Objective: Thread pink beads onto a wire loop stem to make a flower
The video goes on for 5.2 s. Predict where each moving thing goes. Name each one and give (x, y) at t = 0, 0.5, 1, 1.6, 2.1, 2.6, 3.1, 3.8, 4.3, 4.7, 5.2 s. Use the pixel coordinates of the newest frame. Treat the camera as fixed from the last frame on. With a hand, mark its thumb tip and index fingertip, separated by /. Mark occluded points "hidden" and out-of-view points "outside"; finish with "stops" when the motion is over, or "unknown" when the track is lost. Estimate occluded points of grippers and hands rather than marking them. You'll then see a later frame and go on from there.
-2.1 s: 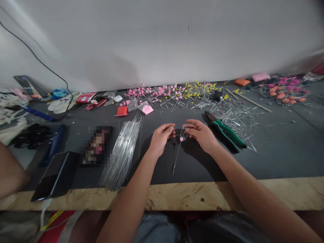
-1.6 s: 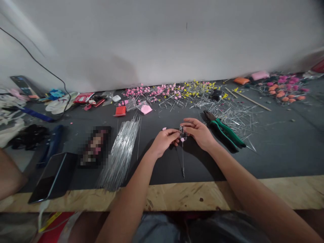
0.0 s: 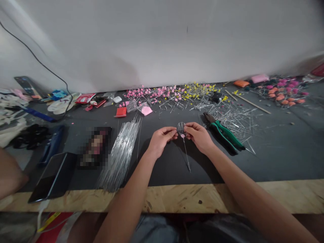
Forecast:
right hand: (185, 128)/(185, 127) (184, 128)/(185, 128) (184, 128)/(184, 128) (183, 131)/(183, 128) (185, 128)/(185, 126) (184, 130)/(183, 128) (184, 130)/(184, 125) (180, 132)/(180, 133) (179, 134)/(177, 131) (180, 134)/(179, 134) (182, 134)/(181, 137)

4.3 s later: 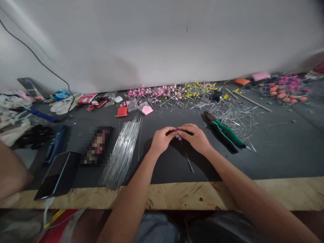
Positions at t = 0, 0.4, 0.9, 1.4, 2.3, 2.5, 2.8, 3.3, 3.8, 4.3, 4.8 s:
left hand: (178, 132)/(179, 130) (180, 134)/(180, 130) (180, 134)/(180, 134) (169, 125)/(170, 125) (169, 127)/(171, 124) (172, 129)/(175, 125) (175, 129)/(175, 125) (179, 132)/(179, 130) (179, 132)/(178, 132) (174, 128)/(173, 128) (170, 125)/(172, 126)
right hand: (180, 133)/(177, 129) (181, 132)/(179, 132) (183, 132)/(181, 135) (189, 125)/(187, 124) (187, 126)/(185, 125) (186, 127)/(186, 126) (187, 126)/(185, 125) (181, 133)/(179, 130) (183, 131)/(181, 134) (188, 125)/(188, 127) (187, 125)/(186, 127)

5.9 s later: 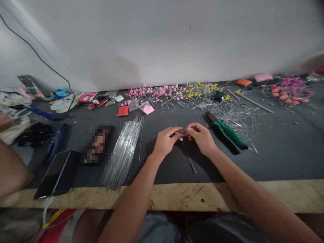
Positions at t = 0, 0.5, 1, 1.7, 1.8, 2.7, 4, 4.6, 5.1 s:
left hand: (182, 135)/(183, 130) (182, 135)/(186, 133) (181, 134)/(185, 132) (176, 130)/(177, 130) (173, 127)/(173, 127) (172, 127)/(176, 127) (182, 135)/(184, 132) (171, 131)/(171, 130) (167, 127)/(170, 128)
right hand: (187, 128)/(188, 130) (184, 131)/(185, 133) (184, 131)/(181, 134) (185, 130)/(184, 133) (185, 131)/(184, 132) (184, 132)/(183, 130) (184, 133)/(184, 129) (187, 129)/(188, 127) (187, 128)/(184, 128)

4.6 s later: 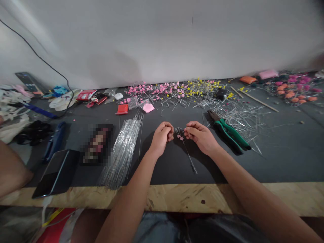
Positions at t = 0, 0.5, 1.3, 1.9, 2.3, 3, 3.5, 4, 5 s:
wire loop stem with pink beads: (183, 142) (182, 141) (182, 143) (180, 146) (180, 146) (181, 147) (179, 144) (179, 143) (176, 144)
left hand: (171, 130)/(172, 129) (168, 126)/(170, 127) (174, 134)/(179, 129) (175, 136)/(181, 131) (175, 136)/(180, 130) (176, 133)/(178, 129) (175, 129)/(175, 126) stops
right hand: (188, 128)/(188, 126) (188, 127)/(185, 127) (185, 130)/(187, 132) (182, 133)/(183, 135) (182, 133)/(183, 134) (182, 133)/(184, 135) (187, 127)/(188, 126) (188, 126)/(188, 126) (186, 129)/(186, 128)

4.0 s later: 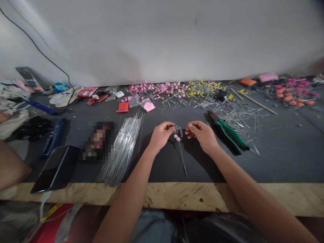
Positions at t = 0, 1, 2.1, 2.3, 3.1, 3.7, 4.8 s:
left hand: (174, 127)/(175, 125) (174, 128)/(173, 125) (181, 128)/(181, 126) (184, 131)/(183, 129) (172, 122)/(172, 122) (172, 125)/(175, 125) (168, 123)/(170, 122)
right hand: (188, 125)/(188, 126) (186, 129)/(186, 128) (183, 131)/(182, 127) (184, 131)/(180, 129) (186, 129)/(186, 131) (189, 125)/(190, 131) (188, 126)/(186, 127)

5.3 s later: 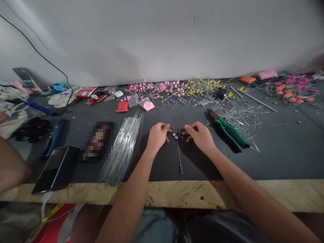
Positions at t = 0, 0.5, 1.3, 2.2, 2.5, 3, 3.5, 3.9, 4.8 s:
wire loop stem with pink beads: (177, 140) (177, 141) (179, 145) (179, 145) (180, 146) (183, 146) (185, 145) (184, 144) (183, 142)
left hand: (170, 125)/(169, 129) (172, 125)/(172, 128) (170, 129)/(173, 131) (173, 134)/(176, 130) (175, 135)/(176, 131) (177, 137)/(177, 133) (179, 136)/(179, 136) (176, 135)/(178, 136) (176, 131)/(176, 133)
right hand: (186, 125)/(189, 130) (184, 128)/(188, 130) (187, 132)/(193, 133) (184, 134)/(189, 135) (184, 133)/(188, 135) (183, 133)/(188, 135) (183, 133)/(188, 135) stops

